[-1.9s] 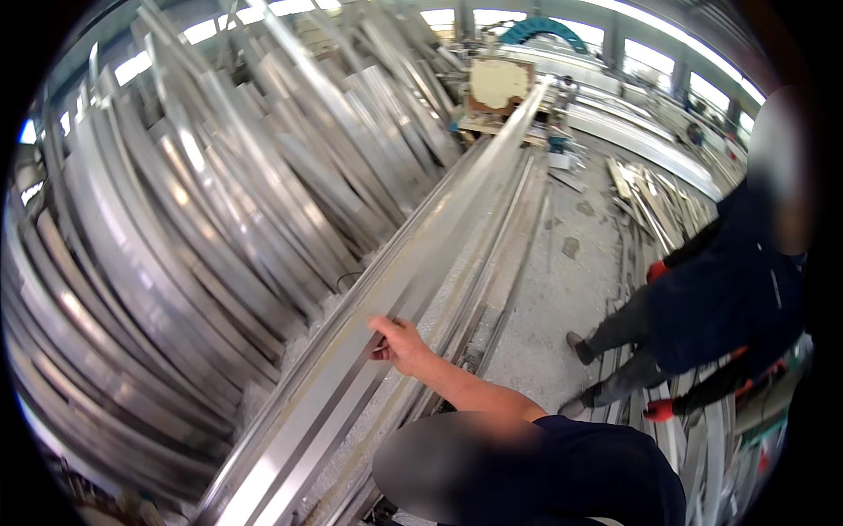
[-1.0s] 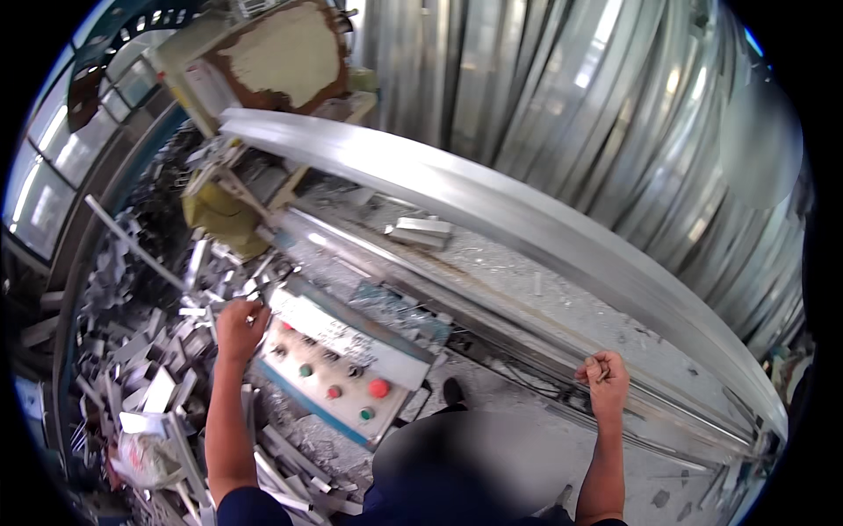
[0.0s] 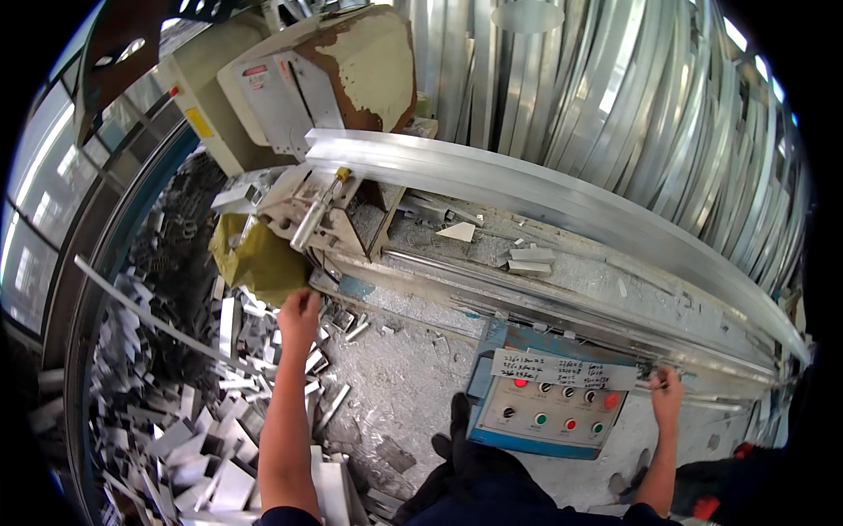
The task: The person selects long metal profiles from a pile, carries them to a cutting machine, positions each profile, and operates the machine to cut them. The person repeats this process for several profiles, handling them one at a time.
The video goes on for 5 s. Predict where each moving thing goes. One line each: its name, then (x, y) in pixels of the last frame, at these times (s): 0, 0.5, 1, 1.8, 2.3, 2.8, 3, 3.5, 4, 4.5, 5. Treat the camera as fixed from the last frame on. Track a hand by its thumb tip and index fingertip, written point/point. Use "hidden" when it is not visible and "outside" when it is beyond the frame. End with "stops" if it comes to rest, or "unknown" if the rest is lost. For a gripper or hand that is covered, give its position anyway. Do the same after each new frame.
narrow aluminium profile: (619, 210) (619, 210) (619, 210) (619, 210) (619, 210) (602, 188) (607, 190) (602, 186) (580, 189) (419, 152) (302, 146)
wide aluminium profile: (639, 243) (639, 243) (639, 243) (639, 243) (639, 243) (639, 243) (639, 243) (639, 243) (639, 243) (443, 156) (299, 163)
pencil: (657, 381) (573, 363) (504, 394) (498, 369) (487, 369) (485, 368) (486, 361) (483, 367) (482, 333) (369, 155) (350, 149)
left hand: (316, 295)/(310, 293) (286, 176)/(290, 186) (265, 149)/(261, 150) (257, 162)/(253, 174) (261, 161)/(260, 170) (258, 163)/(256, 173) (262, 162)/(261, 170) (259, 165)/(259, 171) (253, 162)/(253, 165) (252, 160)/(253, 167) (265, 174)/(246, 174)
right hand: (654, 379)/(660, 371) (569, 351)/(576, 343) (501, 386)/(510, 384) (492, 365)/(499, 360) (486, 358)/(492, 355) (486, 356)/(492, 353) (484, 350)/(491, 347) (479, 358)/(486, 354) (476, 325)/(482, 320) (360, 161)/(358, 139) (348, 166)/(346, 140)

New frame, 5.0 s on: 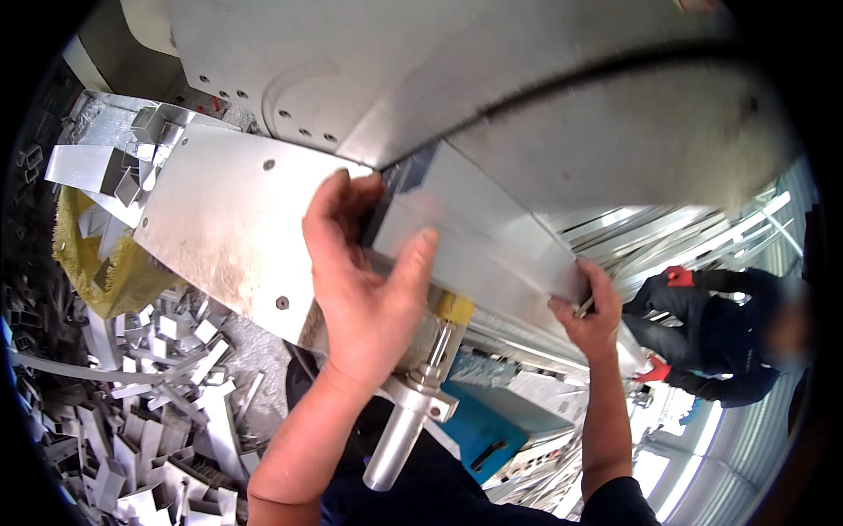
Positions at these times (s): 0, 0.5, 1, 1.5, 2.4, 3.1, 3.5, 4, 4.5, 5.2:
narrow aluminium profile: (560, 263) (553, 252) (550, 254) (547, 252) (608, 302) stops
wide aluminium profile: (533, 296) (524, 292) (521, 295) (517, 294) (615, 352) stops
pencil: (585, 306) (584, 306) (580, 305) (578, 304) (535, 352) hidden hidden hidden hidden hidden
left hand: (428, 239)/(346, 172) (435, 245)/(377, 188) (425, 248)/(382, 191) (419, 256)/(347, 198) (361, 227)/(333, 192) (489, 402)/(499, 390) (430, 461)/(432, 448) (421, 456)/(423, 447) (432, 482)/(430, 477) (491, 505)/(489, 500)
right hand: (551, 301)/(580, 265) (549, 308)/(577, 270) (544, 309)/(571, 271) (541, 305)/(570, 269) (498, 385)/(526, 342) (470, 496)/(461, 488) (436, 495)/(430, 491) (402, 496)/(389, 497) (403, 509)/(403, 504) (435, 504)/(436, 502)

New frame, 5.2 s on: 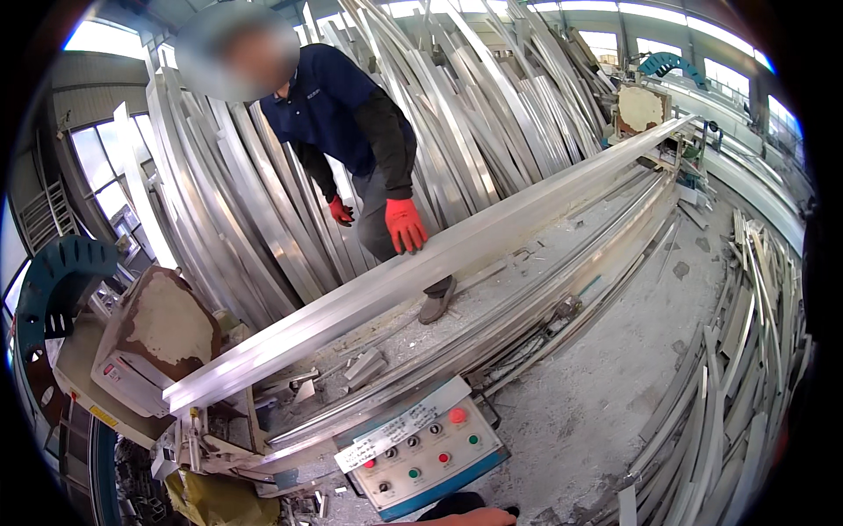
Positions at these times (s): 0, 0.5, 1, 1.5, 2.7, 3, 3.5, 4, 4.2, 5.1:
pencil: hidden hidden hidden hidden hidden hidden (722, 195) (705, 152) (697, 139) (675, 119)
left hand: outside (592, 459)/(592, 452) (616, 370)/(613, 368) (669, 287)/(665, 286) (698, 207)/(695, 208) (699, 185)/(697, 185) (668, 130)/(664, 124) (657, 129)/(653, 126) (660, 126)/(656, 120) (673, 122)/(673, 119)
right hand: outside (664, 435)/(663, 436) (677, 402)/(677, 410) (701, 368)/(698, 376) (725, 267)/(725, 271) (731, 228)/(730, 231) (721, 194)/(721, 196) (704, 152)/(703, 152) (696, 139)/(695, 138) (675, 118)/(674, 119)

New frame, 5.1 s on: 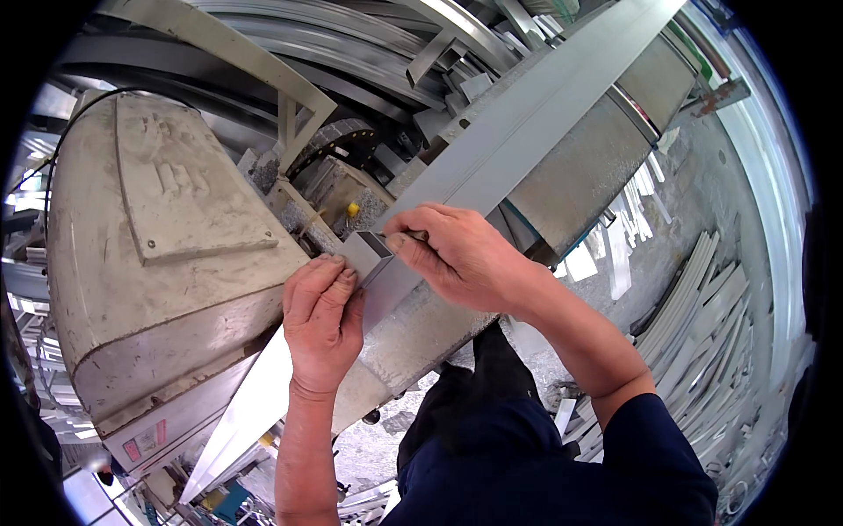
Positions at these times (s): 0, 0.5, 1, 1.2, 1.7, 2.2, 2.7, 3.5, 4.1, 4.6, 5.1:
narrow aluminium profile: (250, 392) (250, 392) (250, 392) (250, 392) (250, 392) (250, 392) (250, 392) (250, 392) (250, 392) (187, 430) (181, 425)
pencil: (408, 235) (411, 238) (418, 250) (405, 248) (462, 188) (399, 254) (493, 271) (333, 501) (227, 476) (201, 468) (187, 462)
left hand: (354, 294)/(356, 273) (353, 294)/(354, 273) (352, 296)/(355, 275) (351, 297)/(354, 274) (352, 297)/(352, 276) (351, 296)/(352, 278) (353, 294)/(344, 264) (440, 516)/(435, 514) (411, 511)/(408, 508) (365, 501)/(366, 497) (332, 515)/(334, 514)
right hand: (400, 249)/(402, 234) (395, 248)/(395, 233) (400, 258)/(399, 246) (396, 255)/(394, 244) (446, 209)/(441, 198) (395, 264)/(394, 250) (503, 290)/(489, 266) (338, 505)/(326, 496) (237, 477)/(216, 471) (207, 444)/(185, 429) (197, 448)/(183, 436)

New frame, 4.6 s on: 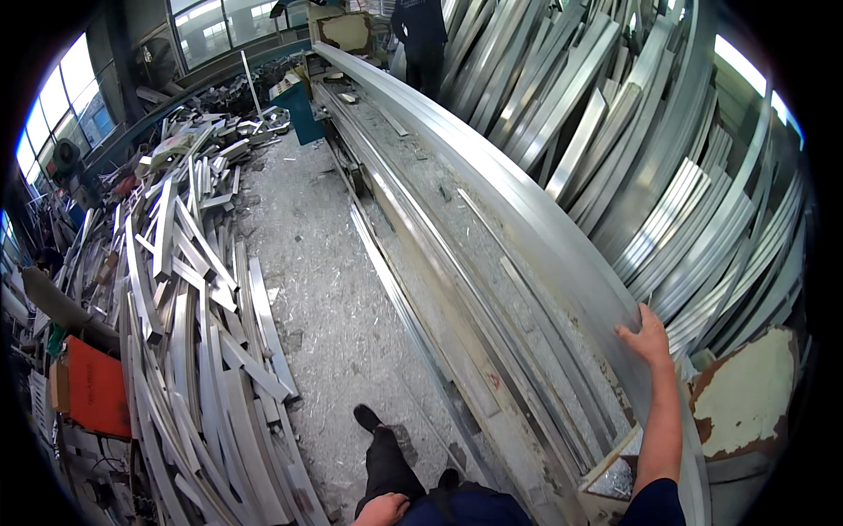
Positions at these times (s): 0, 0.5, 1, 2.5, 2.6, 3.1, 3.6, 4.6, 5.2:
narrow aluminium profile: (527, 191) (490, 153) (480, 154) (370, 231) (369, 233) (382, 233) (379, 266) (411, 240) (411, 240)
pencil: (646, 337) (571, 216) (506, 144) hidden hidden hidden hidden (263, 155) hidden
left hand: (409, 506)/(403, 498) (310, 377)/(305, 373) (300, 298)/(299, 296) (360, 165)/(364, 172) (364, 173)/(367, 180) (358, 175)/(358, 183) (281, 223)/(278, 226) (259, 161)/(261, 166) (227, 130)/(228, 133)
right hand: (623, 331)/(645, 304) (569, 247)/(593, 238) (483, 162)/(503, 161) (413, 321)/(427, 308) (416, 321)/(429, 308) (415, 275)/(419, 271) (398, 272)/(404, 269) (266, 145)/(264, 152) (262, 49)/(263, 46)

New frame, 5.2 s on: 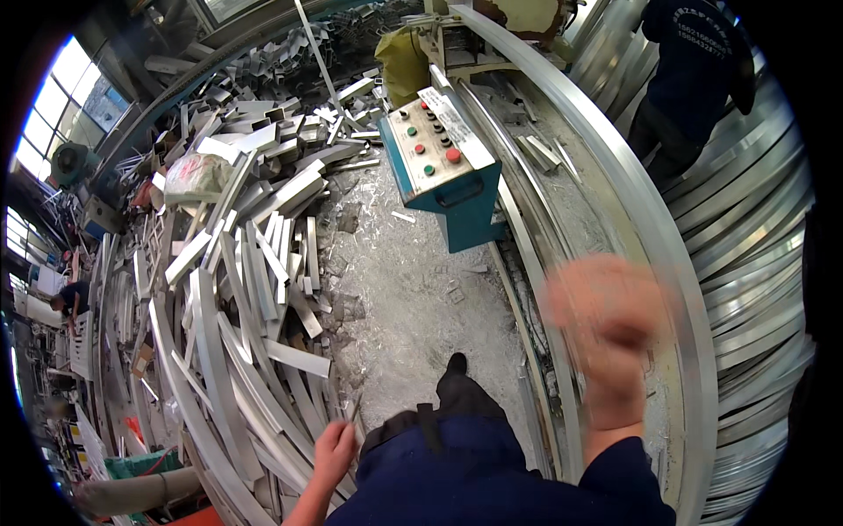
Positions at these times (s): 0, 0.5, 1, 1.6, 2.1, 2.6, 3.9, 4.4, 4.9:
left hand: (353, 428)/(357, 434) (332, 347)/(329, 349) (315, 277)/(315, 284) (312, 243)/(314, 248) (377, 119)/(378, 115) (476, 84)/(482, 81) (568, 461)/(575, 461) outside unknown
right hand: (550, 334)/(556, 289) (378, 288)/(389, 281) (324, 205)/(329, 209) (413, 128)/(419, 136) (412, 127)/(412, 141) (414, 126)/(418, 139) (410, 507)/(398, 503) outside outside

